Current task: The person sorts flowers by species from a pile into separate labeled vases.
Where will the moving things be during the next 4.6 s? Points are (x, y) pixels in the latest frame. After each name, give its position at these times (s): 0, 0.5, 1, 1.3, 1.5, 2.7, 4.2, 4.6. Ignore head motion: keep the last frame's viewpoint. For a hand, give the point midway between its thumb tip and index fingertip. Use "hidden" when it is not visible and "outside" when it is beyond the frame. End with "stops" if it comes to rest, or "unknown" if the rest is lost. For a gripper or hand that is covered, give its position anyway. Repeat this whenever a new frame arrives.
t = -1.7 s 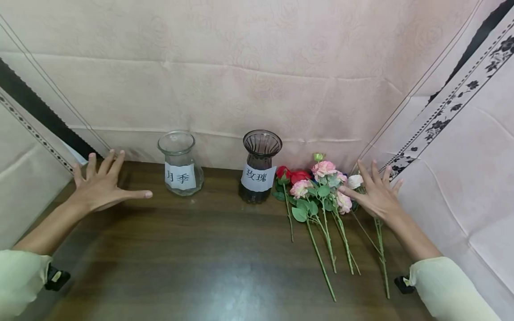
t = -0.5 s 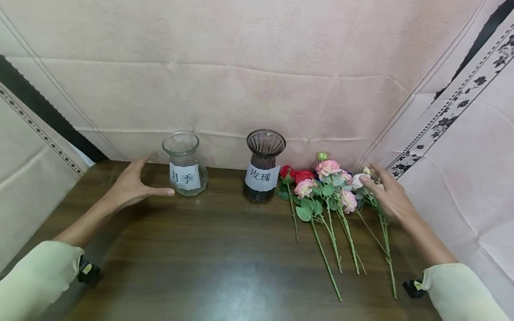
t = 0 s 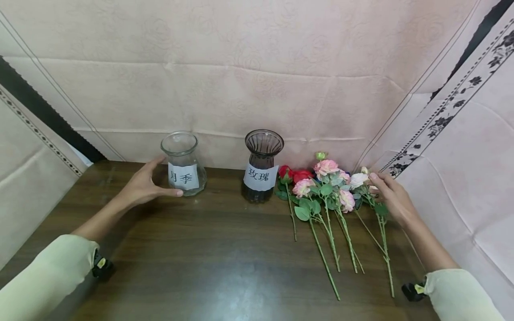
pink flower stem with two close blooms and a bud: (337, 201) (337, 201) (337, 201) (337, 201) (337, 201) (339, 198) (355, 170) (350, 167)
left hand: (171, 172) (174, 172) (177, 173) (180, 173) stops
right hand: (370, 174) (360, 188) (351, 205) (345, 216) (342, 220) (333, 213) (331, 175) (323, 170)

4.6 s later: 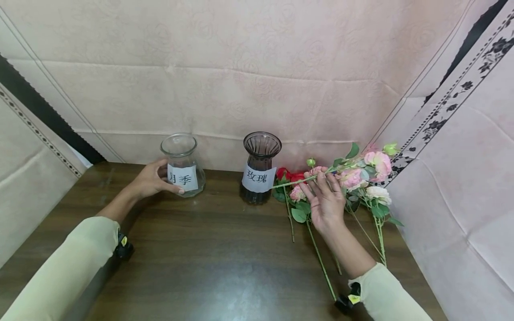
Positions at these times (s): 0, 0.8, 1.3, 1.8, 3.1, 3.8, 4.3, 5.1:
pink flower stem with two close blooms and a bud: (347, 169) (326, 162) (310, 156) (291, 150) (242, 132) (223, 133) (201, 138) (194, 142)
right hand: (320, 171) (295, 161) (278, 156) (259, 149) (217, 131) (201, 135) (185, 150) (208, 179)

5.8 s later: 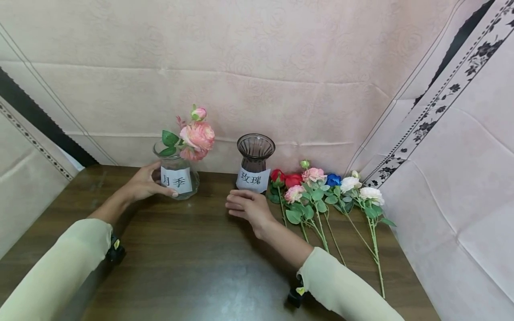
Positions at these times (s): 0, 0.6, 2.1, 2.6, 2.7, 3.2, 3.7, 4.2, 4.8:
right hand: (227, 195) (251, 196) (304, 201) (315, 204) (318, 205) (326, 211) (321, 227) (312, 235) (311, 229)

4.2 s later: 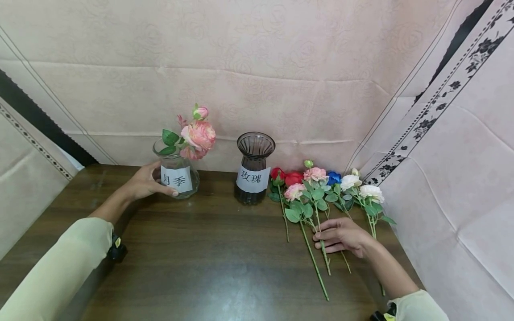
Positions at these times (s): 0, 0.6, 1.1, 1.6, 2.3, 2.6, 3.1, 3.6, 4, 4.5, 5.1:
pink flower stem with two spread blooms and a bud: (312, 206) (320, 202) (328, 194) (333, 187) (335, 175) (333, 174) (322, 174) (310, 173) (298, 167) (282, 159) (256, 154)
right hand: (313, 233) (312, 227) (311, 216) (308, 205) (302, 185) (298, 179) (283, 180) (269, 175) (258, 170) (241, 162) (217, 162)

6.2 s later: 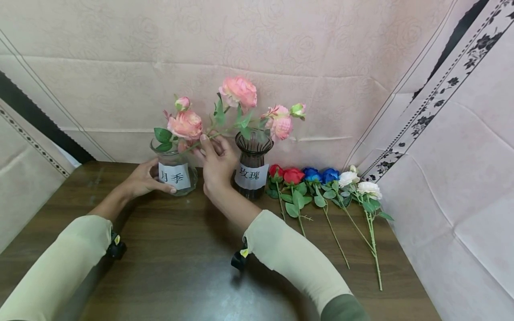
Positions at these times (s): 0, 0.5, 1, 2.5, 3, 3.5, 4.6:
pink flower stem with two spread blooms and a bud: (239, 125) (239, 121) (239, 122) (194, 147) (184, 146) (179, 147) (179, 147)
right hand: (201, 133) (204, 129) (203, 128) (179, 156) (180, 155) (190, 176) (239, 189)

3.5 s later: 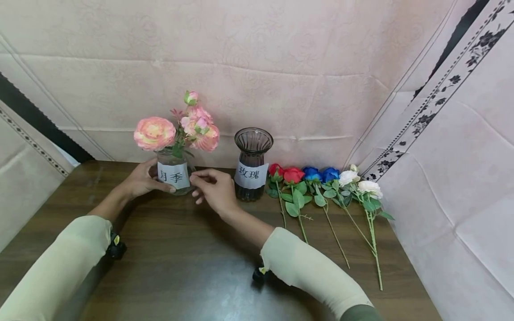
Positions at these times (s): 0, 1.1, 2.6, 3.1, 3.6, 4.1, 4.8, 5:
right hand: (189, 176) (239, 188) (301, 191) (329, 192) (354, 199) (371, 209) (376, 226) (372, 232)

